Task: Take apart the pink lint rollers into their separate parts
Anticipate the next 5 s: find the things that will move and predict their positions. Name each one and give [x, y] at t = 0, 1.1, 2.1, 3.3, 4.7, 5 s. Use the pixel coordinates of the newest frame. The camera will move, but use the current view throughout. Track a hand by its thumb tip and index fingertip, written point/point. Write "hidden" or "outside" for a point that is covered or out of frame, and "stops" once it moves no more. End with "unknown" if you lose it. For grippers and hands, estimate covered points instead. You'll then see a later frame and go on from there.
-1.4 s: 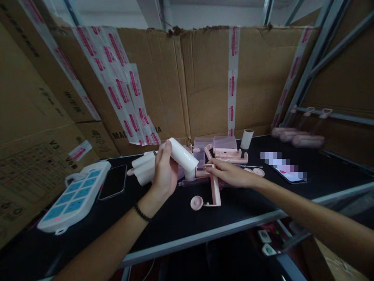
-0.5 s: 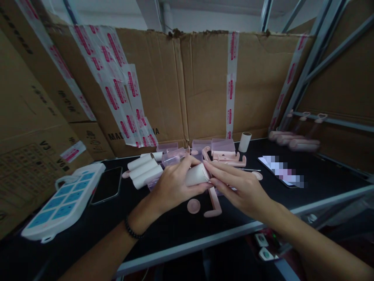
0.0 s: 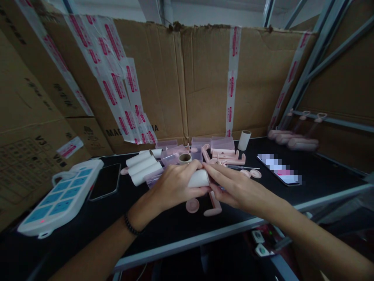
white lint roll: [197, 179] [161, 190] [162, 184] stops
round pink end cap: [209, 177] [233, 201] hidden [235, 201] stops
pink roller frame: [214, 201] [214, 201] [231, 173] [206, 173] [211, 187] [214, 184]
clear purple roller handle: hidden [227, 186] [246, 172] hidden hidden hidden
clear-handled screwdriver: [247, 167] [247, 167] hidden [247, 158] [298, 159] [275, 168]
left hand: [205, 188]/[201, 174] [167, 186]/[157, 178] unknown
right hand: [213, 185]/[200, 167] [231, 197]/[229, 197] [234, 178]/[230, 168] [246, 159]/[245, 159] [282, 158]/[278, 160] [261, 167]/[260, 169]

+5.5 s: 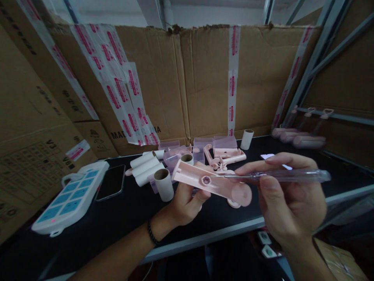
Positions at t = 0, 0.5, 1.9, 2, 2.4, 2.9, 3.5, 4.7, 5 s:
pink roller frame: [210, 183] [212, 186] [218, 192] [219, 193] [219, 195] [221, 198] [225, 199] stops
clear-handled screwdriver: [278, 176] [276, 173] [248, 157] [253, 159] [257, 159] [258, 159] [249, 162] [264, 162] [263, 164]
left hand: [208, 194]/[217, 178] [207, 197]/[216, 179] [226, 210]/[216, 204] [225, 209]/[216, 204] [224, 213]/[219, 209] [226, 217]/[227, 209] [230, 215]/[221, 211] [229, 215]/[224, 203] [227, 217]/[227, 203]
right hand: [262, 177]/[272, 164] [264, 175]/[270, 170] [252, 155]/[250, 150] [255, 158]/[253, 152] [258, 163]/[258, 157] [260, 161]/[259, 156] [253, 160]/[251, 157] [265, 163]/[265, 158] [265, 164]/[265, 163]

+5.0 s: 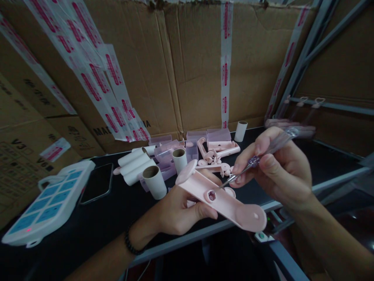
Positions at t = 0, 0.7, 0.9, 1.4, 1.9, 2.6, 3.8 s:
pink roller frame: [217, 199] [218, 199] [218, 201] [218, 196] [206, 169] [216, 184] [212, 169]
clear purple roller handle: [191, 204] [193, 203] [191, 205] [198, 196] [191, 178] [168, 146] hidden
clear-handled screwdriver: [259, 158] [257, 158] [251, 159] [252, 161] [227, 172] [234, 180] hidden
left hand: [220, 219]/[221, 201] [223, 216]/[219, 207] [224, 220]/[218, 206] [226, 213]/[228, 198] [217, 182]/[213, 177] [167, 140]/[161, 137] [206, 176]/[209, 169]
right hand: [261, 158]/[262, 156] [258, 156]/[258, 153] [256, 155]/[254, 153] [262, 153]/[259, 152] [210, 188]/[212, 179] [230, 188]/[232, 185] [207, 169]/[212, 176]

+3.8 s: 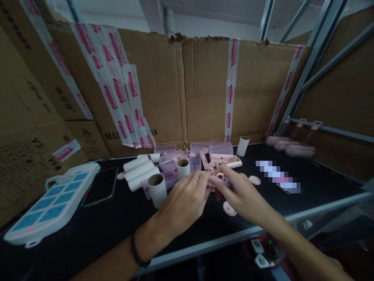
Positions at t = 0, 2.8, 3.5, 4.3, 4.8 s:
pink roller frame: [216, 180] [220, 188] [220, 188] [220, 188] hidden
clear-handled screwdriver: hidden [322, 118] [300, 145] [276, 175] [247, 173]
pink roller frame with heart-loop handle: [302, 148] [291, 147] [202, 197] [252, 167] [229, 194]
translucent purple roller cover: [300, 153] [289, 159] [205, 213] [191, 220] [103, 222]
white lint roll: hidden [289, 157] [203, 210] [245, 181] [223, 208]
left hand: [210, 187]/[213, 181] [202, 202]/[206, 187] [202, 209]/[197, 196] [184, 225]/[178, 184] [104, 214]/[96, 205]
right hand: [211, 181]/[215, 188] [271, 142]/[284, 139] [249, 167]/[245, 173] [272, 150]/[269, 163] [231, 173]/[236, 182]

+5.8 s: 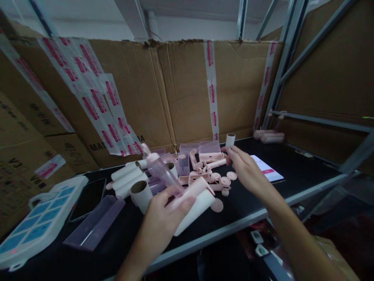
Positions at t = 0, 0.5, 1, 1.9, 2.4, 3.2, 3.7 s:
pink roller frame with heart-loop handle: [186, 195] [190, 210] [186, 206] [202, 181] [195, 179] [203, 218] [201, 216]
white lint roll: [195, 212] [203, 237] [178, 235] [184, 190] [185, 189] [187, 194] [186, 192]
left hand: [195, 197]/[191, 195] [194, 207]/[199, 205] [185, 209]/[194, 213] [203, 196]/[191, 171] [202, 194]/[189, 171] [202, 205]/[193, 175] [200, 200]/[191, 177]
right hand: [227, 153]/[220, 159] [229, 163]/[234, 159] [217, 250]/[194, 211] [204, 189]/[188, 173] [199, 190]/[187, 172] [200, 193]/[193, 193] [199, 185]/[188, 177]

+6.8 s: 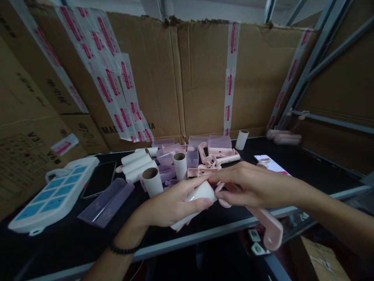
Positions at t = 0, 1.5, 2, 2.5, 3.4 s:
pink roller frame with heart-loop handle: [263, 219] [243, 182] [239, 176] [254, 200] [242, 210]
white lint roll: [194, 204] [198, 187] [191, 169] [183, 169] [187, 174]
round pink end cap: hidden hidden [200, 187] [209, 166] [215, 171]
round pink end cap: [220, 187] [216, 156] [222, 158] [230, 158] [225, 169]
left hand: [215, 202]/[220, 184] [213, 171]/[213, 174] [182, 155]/[189, 151] [184, 168]/[169, 162] [191, 172]/[173, 166]
right hand: [220, 197]/[219, 199] [214, 163]/[208, 163] [218, 160]/[223, 160] [216, 162]/[206, 149] [222, 175]/[205, 162]

